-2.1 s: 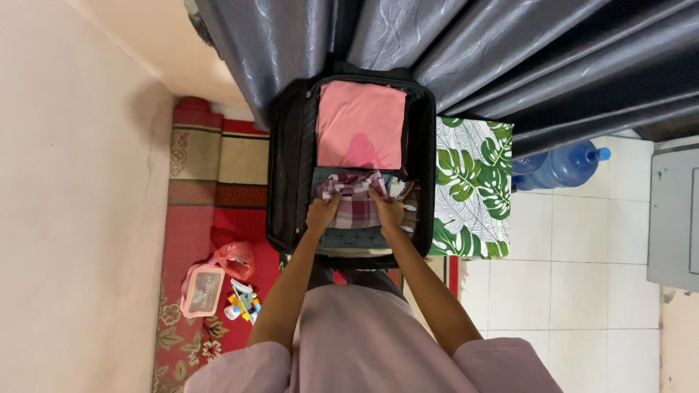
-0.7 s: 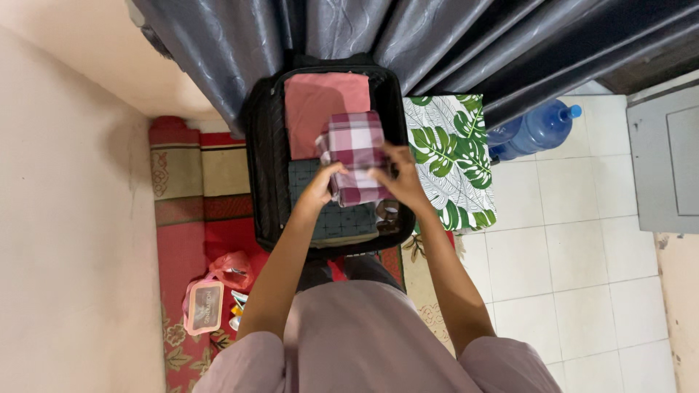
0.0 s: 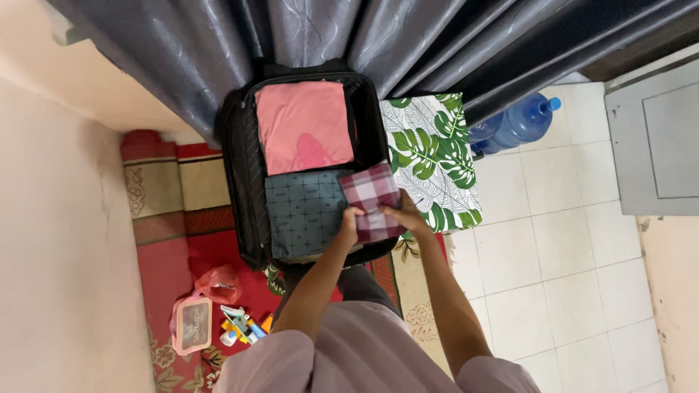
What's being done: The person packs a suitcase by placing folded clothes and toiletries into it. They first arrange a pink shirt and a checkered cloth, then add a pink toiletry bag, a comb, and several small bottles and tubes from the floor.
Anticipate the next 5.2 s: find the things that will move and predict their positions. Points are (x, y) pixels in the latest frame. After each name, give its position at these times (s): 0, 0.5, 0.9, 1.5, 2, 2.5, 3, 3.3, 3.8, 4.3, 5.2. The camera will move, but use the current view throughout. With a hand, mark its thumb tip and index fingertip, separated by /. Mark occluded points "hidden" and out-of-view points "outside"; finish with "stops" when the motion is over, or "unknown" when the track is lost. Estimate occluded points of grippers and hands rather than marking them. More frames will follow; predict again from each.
maroon and white checkered cloth: (372, 202) (363, 202) (365, 195) (364, 193) (363, 187) (363, 186) (374, 197) (377, 201) (376, 200) (377, 199) (368, 206)
left hand: (356, 199)/(369, 201) (346, 196)/(350, 203) (353, 197)/(352, 205) (362, 198)/(354, 179) (358, 203)/(355, 182) (356, 198)/(354, 180) (335, 196)/(334, 175) (330, 199)/(331, 175) (334, 196)/(332, 174) (332, 199)/(332, 172) (365, 162)/(361, 161)
right hand: (379, 209)/(392, 186) (378, 202)/(387, 190) (365, 201)/(371, 187) (363, 197)/(366, 178) (362, 197)/(366, 179) (361, 197)/(365, 178) (342, 208)/(339, 184) (353, 201)/(355, 179) (343, 200)/(343, 179) (349, 194)/(354, 177) (375, 140)/(365, 137)

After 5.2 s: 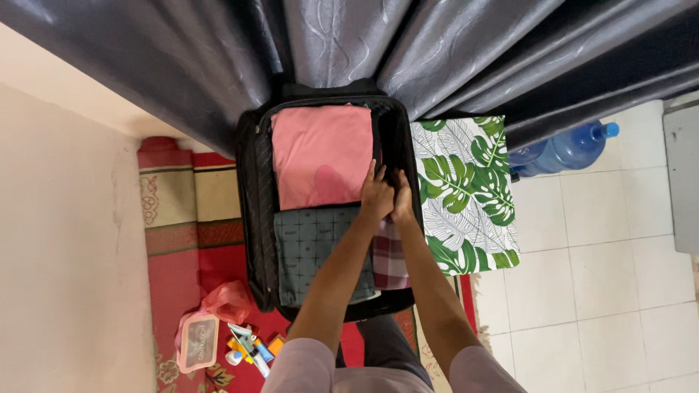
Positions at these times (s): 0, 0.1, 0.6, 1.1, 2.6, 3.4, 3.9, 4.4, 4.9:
left hand: (390, 194)/(385, 191) (390, 199)/(383, 190) (379, 189)/(388, 174) (386, 179)/(373, 160) (318, 244)/(291, 223) (370, 260)/(364, 248) (378, 218)/(374, 211) (386, 236)/(384, 219) (388, 239)/(374, 216)
right hand: (403, 170)/(391, 164) (400, 173)/(392, 168) (387, 160)/(381, 169) (393, 161)/(388, 173) (343, 233)/(353, 215) (374, 252)/(380, 230) (387, 240)/(392, 229) (390, 238)/(403, 216) (383, 236)/(395, 213)

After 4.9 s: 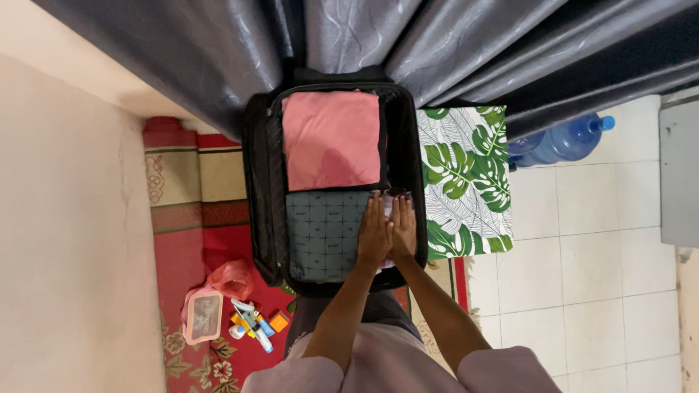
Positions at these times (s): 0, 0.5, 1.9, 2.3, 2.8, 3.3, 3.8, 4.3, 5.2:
left hand: (391, 222)/(379, 200) (331, 217)/(323, 198) (356, 211)/(344, 186) (339, 193)/(324, 177) (337, 146)/(319, 123) (337, 144)/(321, 120) (325, 155)/(313, 139) (301, 187)/(301, 172) (235, 239)/(236, 222)
right hand: (386, 218)/(398, 197) (341, 221)/(349, 198) (369, 214)/(374, 194) (372, 191)/(381, 176) (341, 144)/(348, 123) (341, 142)/(349, 121) (373, 145)/(374, 134) (404, 176)/(393, 162) (333, 184)/(320, 176)

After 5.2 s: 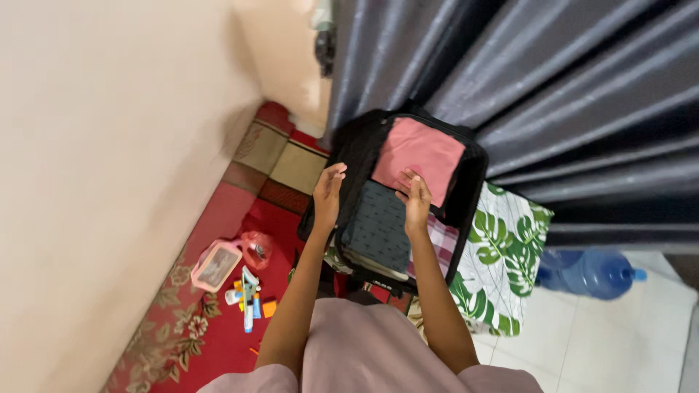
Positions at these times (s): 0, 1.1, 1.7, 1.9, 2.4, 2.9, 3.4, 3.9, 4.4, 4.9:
left hand: (336, 176)/(342, 167) (235, 254)/(233, 244) (189, 330)/(184, 318) (181, 353)/(173, 341) (159, 391)/(154, 380) (162, 386)/(155, 374) (136, 366)/(129, 356) (121, 345)/(115, 337) (153, 313)/(148, 306) (186, 296)/(182, 292)
right hand: (416, 178)/(406, 171) (305, 191)/(294, 190) (248, 237)/(238, 236) (239, 252)/(230, 252) (226, 287)/(217, 284) (219, 291)/(211, 288) (189, 272)/(185, 272) (174, 254)/(172, 255) (178, 260)/(178, 260) (206, 256)/(205, 255)

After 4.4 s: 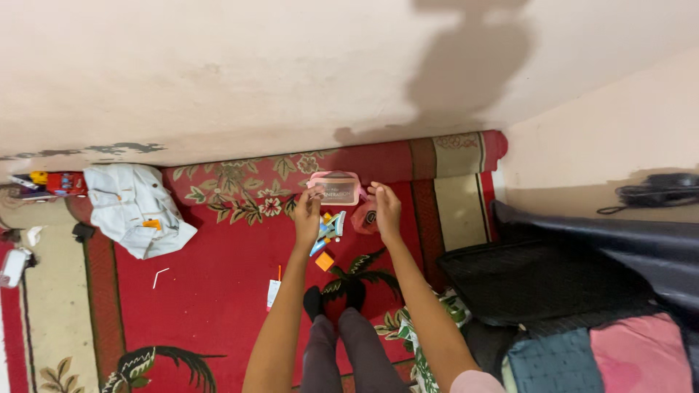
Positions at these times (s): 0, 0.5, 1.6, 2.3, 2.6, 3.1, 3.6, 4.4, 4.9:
pink toiletry bag: (334, 189) (334, 189) (338, 193) (336, 199) (349, 207) (388, 234) (431, 331) (444, 388) outside
left hand: (317, 198)/(321, 188) (315, 195)/(317, 189) (330, 194)/(330, 188) (314, 215)/(322, 208) (321, 219)/(330, 207) (360, 251)/(350, 212) (406, 324)/(418, 297) (433, 373)/(456, 350) outside/(553, 388)
right hand: (380, 188)/(373, 184) (363, 190)/(360, 186) (343, 195)/(342, 186) (354, 187)/(356, 178) (376, 200)/(378, 193) (422, 247)/(432, 229) (408, 297)/(418, 289) (432, 335)/(445, 324) (469, 377)/(478, 363)

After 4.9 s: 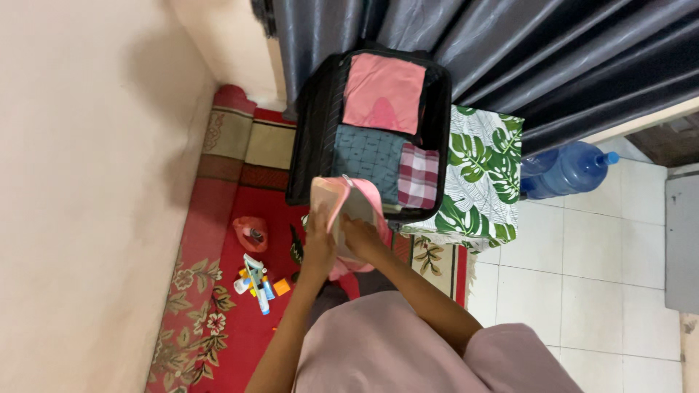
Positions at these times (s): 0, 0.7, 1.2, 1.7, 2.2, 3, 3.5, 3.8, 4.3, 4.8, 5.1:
pink toiletry bag: (349, 222) (429, 140) (435, 124) (430, 123) (431, 122) (440, 114) (437, 117) (435, 121) stops
left hand: (328, 230)/(324, 201) (398, 135)/(404, 106) (410, 119)/(413, 96) (413, 111)/(419, 90) (414, 112)/(419, 89) (419, 112)/(422, 93) (416, 114)/(419, 92) (414, 122)/(414, 103) (413, 119)/(414, 111) (424, 120)/(427, 112) (421, 120)/(424, 105)
right hand: (348, 232)/(344, 218) (452, 140)/(457, 143) (457, 117)/(445, 139) (434, 122)/(420, 128) (423, 104)/(412, 106) (427, 100)/(426, 98) (421, 104)/(421, 101) (418, 111)/(418, 108) (409, 121)/(407, 118) (412, 120)/(409, 116) (420, 129)/(417, 124)

